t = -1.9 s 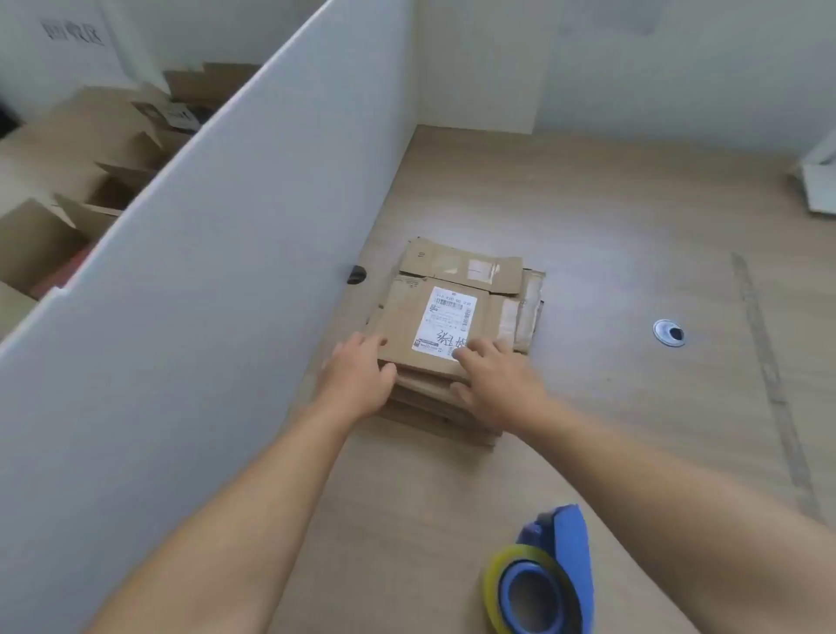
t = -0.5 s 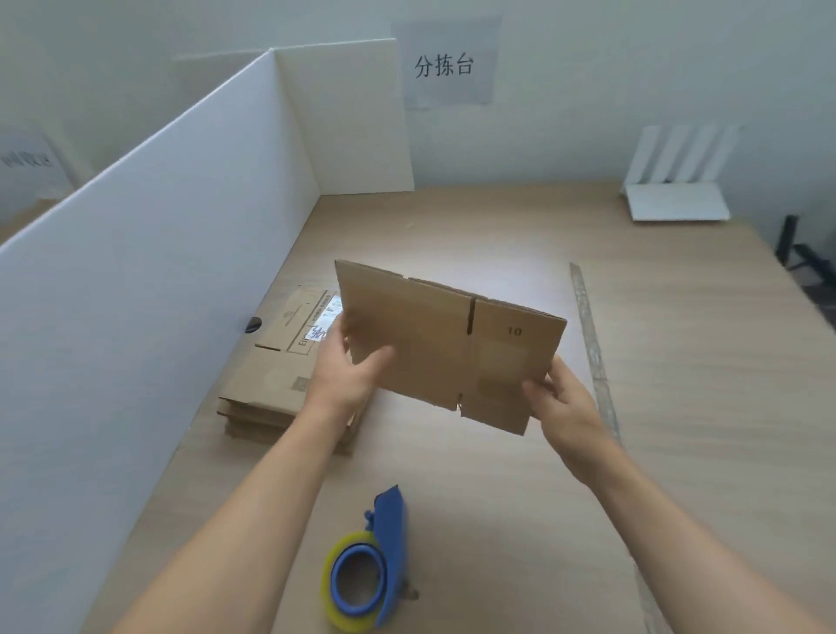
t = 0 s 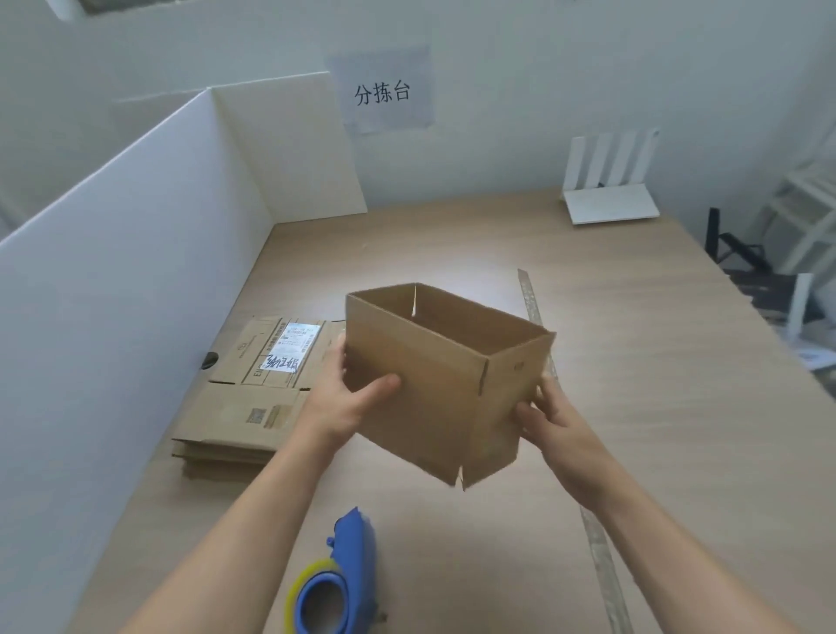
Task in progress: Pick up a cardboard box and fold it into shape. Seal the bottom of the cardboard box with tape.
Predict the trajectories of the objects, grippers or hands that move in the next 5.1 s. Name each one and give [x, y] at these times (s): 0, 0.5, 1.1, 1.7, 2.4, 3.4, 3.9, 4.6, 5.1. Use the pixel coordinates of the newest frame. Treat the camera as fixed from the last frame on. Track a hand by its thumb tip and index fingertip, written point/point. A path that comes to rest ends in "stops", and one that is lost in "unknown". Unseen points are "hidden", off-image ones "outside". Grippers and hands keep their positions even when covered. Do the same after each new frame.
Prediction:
small brown cardboard box: [444, 382] [449, 412] [464, 468] [470, 472] [465, 475] [460, 457] [476, 419] [472, 468] [461, 498]
left hand: [403, 378]/[375, 333] [425, 424]/[379, 374] [420, 492]/[414, 450] [425, 471]/[411, 445] [420, 466]/[414, 429] [402, 460]/[390, 429] [431, 445]/[420, 413] [450, 576]/[447, 533] [382, 590]/[373, 557]
right hand: [514, 403]/[505, 367] [521, 405]/[532, 363] [514, 492]/[510, 449] [516, 470]/[536, 420] [511, 460]/[514, 427] [492, 475]/[501, 419] [525, 417]/[536, 394] [487, 470]/[488, 417] [491, 541]/[468, 477]

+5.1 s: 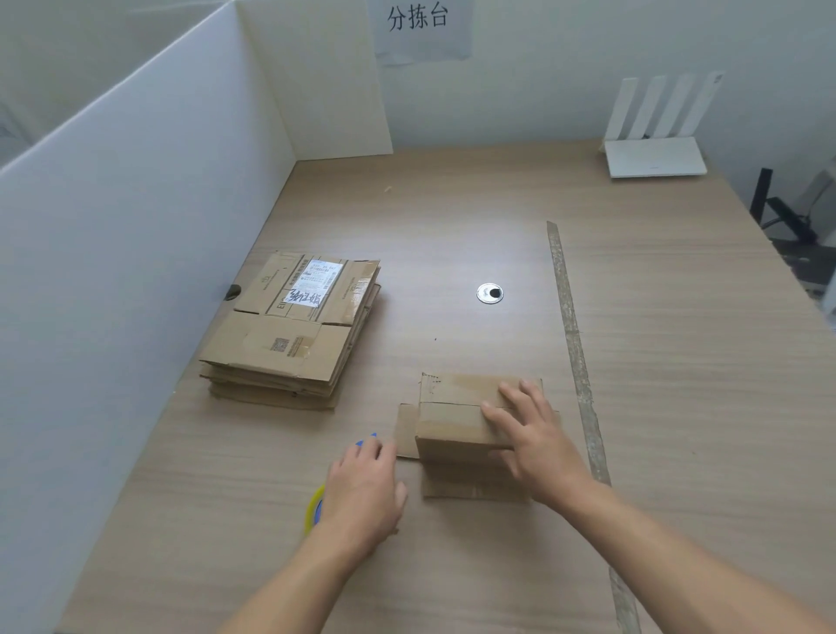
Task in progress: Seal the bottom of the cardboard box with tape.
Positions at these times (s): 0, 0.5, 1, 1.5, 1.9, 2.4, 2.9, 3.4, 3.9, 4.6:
blue tape dispenser with yellow tape roll: [327, 499] [349, 494] [340, 429] [409, 410] [418, 411] [420, 407] stops
left hand: [396, 504]/[389, 476] [377, 494]/[362, 437] [352, 465]/[363, 394] [370, 456]/[450, 413] [367, 446]/[458, 428] [377, 444]/[459, 425] [374, 447]/[458, 422] [377, 445]/[458, 423] [375, 446]/[457, 420] [402, 430]/[452, 399]
right hand: [501, 472]/[484, 413] [454, 445]/[468, 407] [460, 462]/[454, 431] [484, 422]/[471, 392] [477, 430]/[460, 415] [469, 406]/[444, 393] [461, 394]/[445, 390] [472, 408]/[459, 397] [461, 402]/[452, 399] [491, 388]/[492, 390]

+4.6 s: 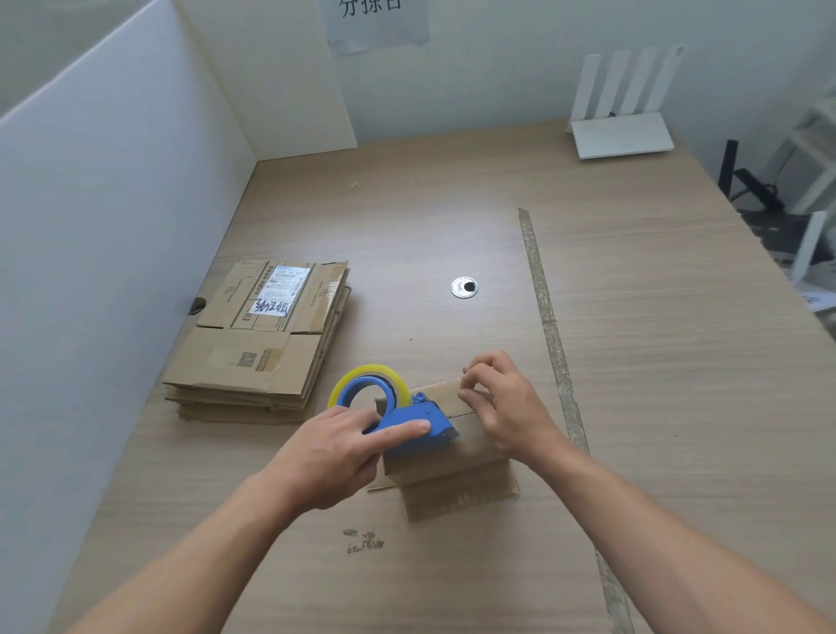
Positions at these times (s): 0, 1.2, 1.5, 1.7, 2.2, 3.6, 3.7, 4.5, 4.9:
blue tape dispenser with yellow tape roll: [391, 414] [420, 418] [419, 419] [417, 417] [418, 417] [371, 445] [370, 446] [256, 489] [286, 493]
left hand: [375, 444]/[424, 408] [424, 447]/[452, 401] [418, 461]/[453, 401] [414, 463]/[452, 399] [418, 462]/[454, 398] [375, 444]/[402, 390] [370, 447]/[400, 393] [263, 473]/[289, 426] [301, 472]/[320, 435]
right hand: [465, 391]/[466, 393] [526, 391]/[534, 392] [521, 394]/[528, 402] [518, 391]/[524, 397] [516, 389]/[528, 378] [447, 446]/[451, 406] [447, 452]/[450, 405] [442, 455]/[442, 410] [432, 458]/[435, 410]

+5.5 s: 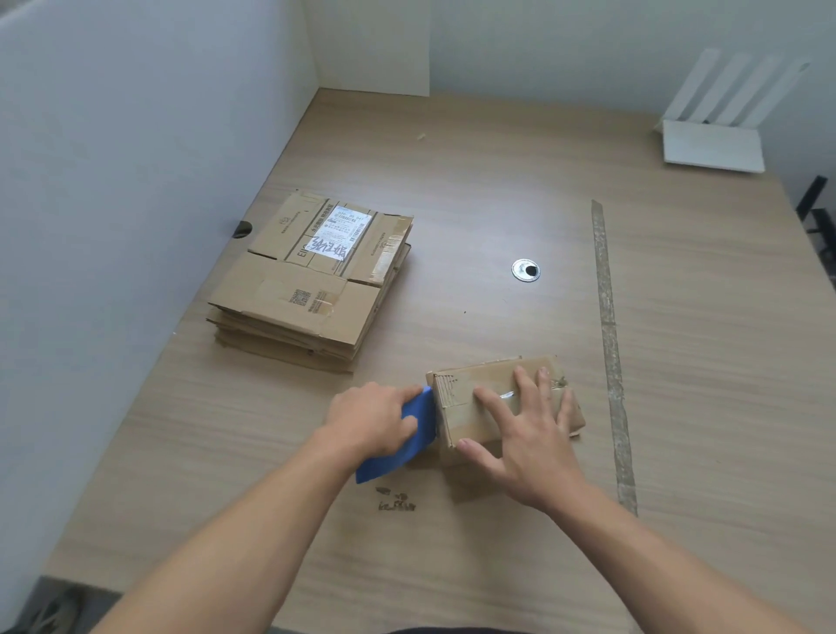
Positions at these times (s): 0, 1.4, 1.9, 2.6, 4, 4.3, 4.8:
small brown cardboard box: [496, 418] [510, 379] [517, 383] stops
blue tape dispenser with yellow tape roll: [396, 434] [409, 387] [423, 380] [453, 420] [436, 423] stops
left hand: [408, 411]/[425, 377] [406, 423]/[444, 368] [401, 421]/[470, 402] [434, 458]/[485, 416] [442, 412]/[476, 369] stops
right hand: [459, 439]/[476, 395] [504, 415]/[496, 396] [501, 410]/[487, 368] [518, 410]/[522, 414] [560, 415]/[564, 427] [558, 426]/[561, 430] [543, 424]/[543, 435]

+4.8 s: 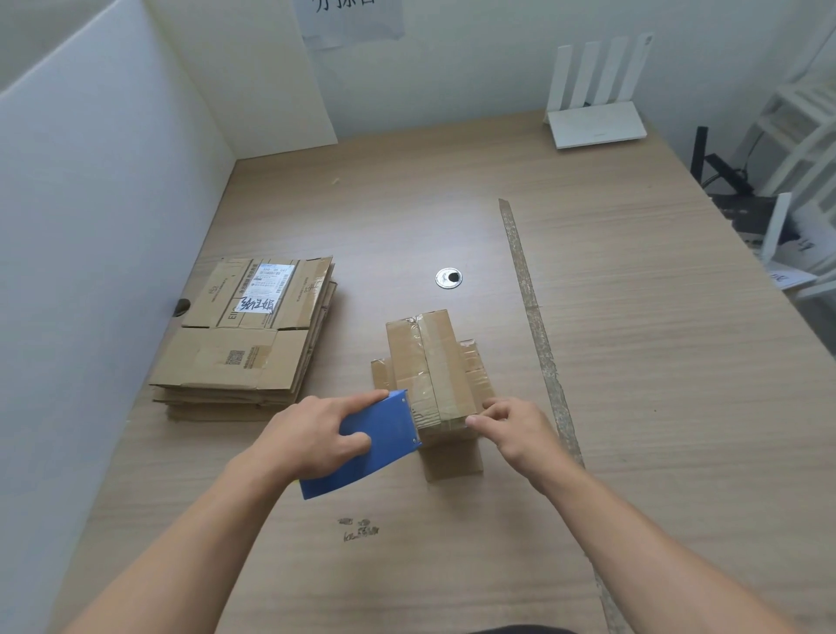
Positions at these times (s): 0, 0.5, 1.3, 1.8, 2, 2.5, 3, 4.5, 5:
small brown cardboard box: [432, 387] [431, 385] [427, 384] [427, 387] [428, 386] [423, 392] [424, 395] [426, 430] [434, 409]
blue tape dispenser with yellow tape roll: [358, 442] [361, 440] [328, 455] [343, 437] [360, 428] [325, 453] [322, 435] [329, 393] [347, 409]
left hand: [362, 431]/[386, 382] [367, 429]/[392, 382] [328, 450]/[351, 395] [349, 426]/[365, 381] [359, 417]/[366, 370] [323, 443]/[317, 393] [321, 430]/[315, 374] [337, 394]/[337, 343] [354, 410]/[349, 356]
right hand: [466, 418]/[470, 428] [473, 428]/[437, 392] [457, 416]/[426, 399] [450, 420]/[427, 403] [421, 433]/[428, 412] [426, 438]/[430, 418] [423, 430]/[430, 416] [464, 408]/[430, 392] [436, 439]/[447, 379]

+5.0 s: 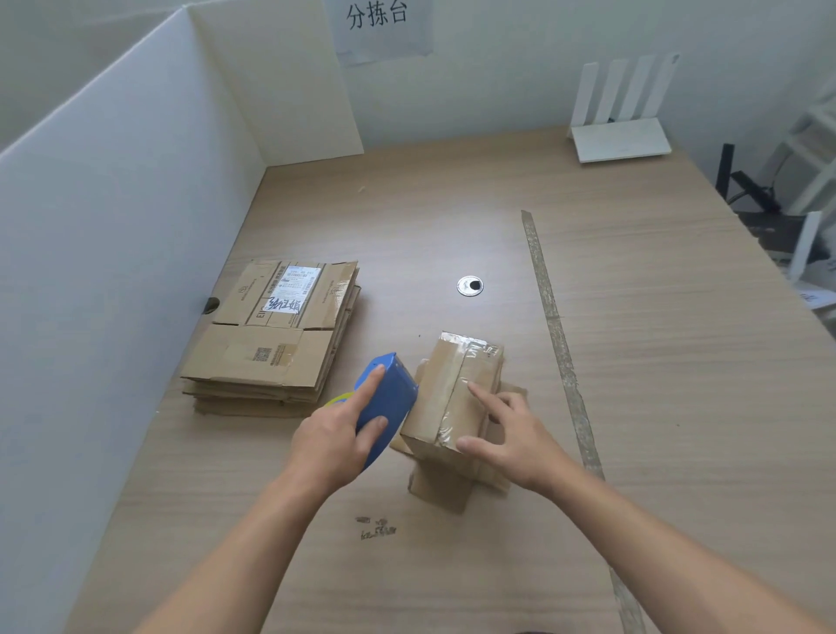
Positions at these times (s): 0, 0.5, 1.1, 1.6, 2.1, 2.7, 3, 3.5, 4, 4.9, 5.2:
small brown cardboard box: [456, 412] [452, 397] [451, 395] [451, 395] [451, 395] [451, 395] [451, 395] [451, 395] [451, 389] stops
blue tape dispenser with yellow tape roll: [372, 407] [360, 410] [363, 400] [377, 405] [385, 422] [379, 451] [388, 449] [398, 452] [395, 450] [395, 446] [392, 442]
left hand: [379, 408]/[376, 356] [365, 416]/[375, 363] [364, 440]/[400, 400] [367, 445]/[416, 417] [379, 458]/[412, 411] [379, 459]/[400, 397] [399, 450]/[417, 399] [407, 455]/[425, 406] [402, 450]/[420, 403] [400, 445]/[416, 398] [393, 446]/[412, 397]
right hand: [458, 441]/[469, 383] [466, 440]/[456, 399] [452, 398]/[437, 379] [442, 406]/[425, 391] [453, 399]/[451, 403] [502, 425]/[501, 432] [493, 416]/[508, 425] [503, 419]/[512, 429] [492, 411]/[501, 398] [466, 430]/[449, 411] [472, 419]/[454, 403]

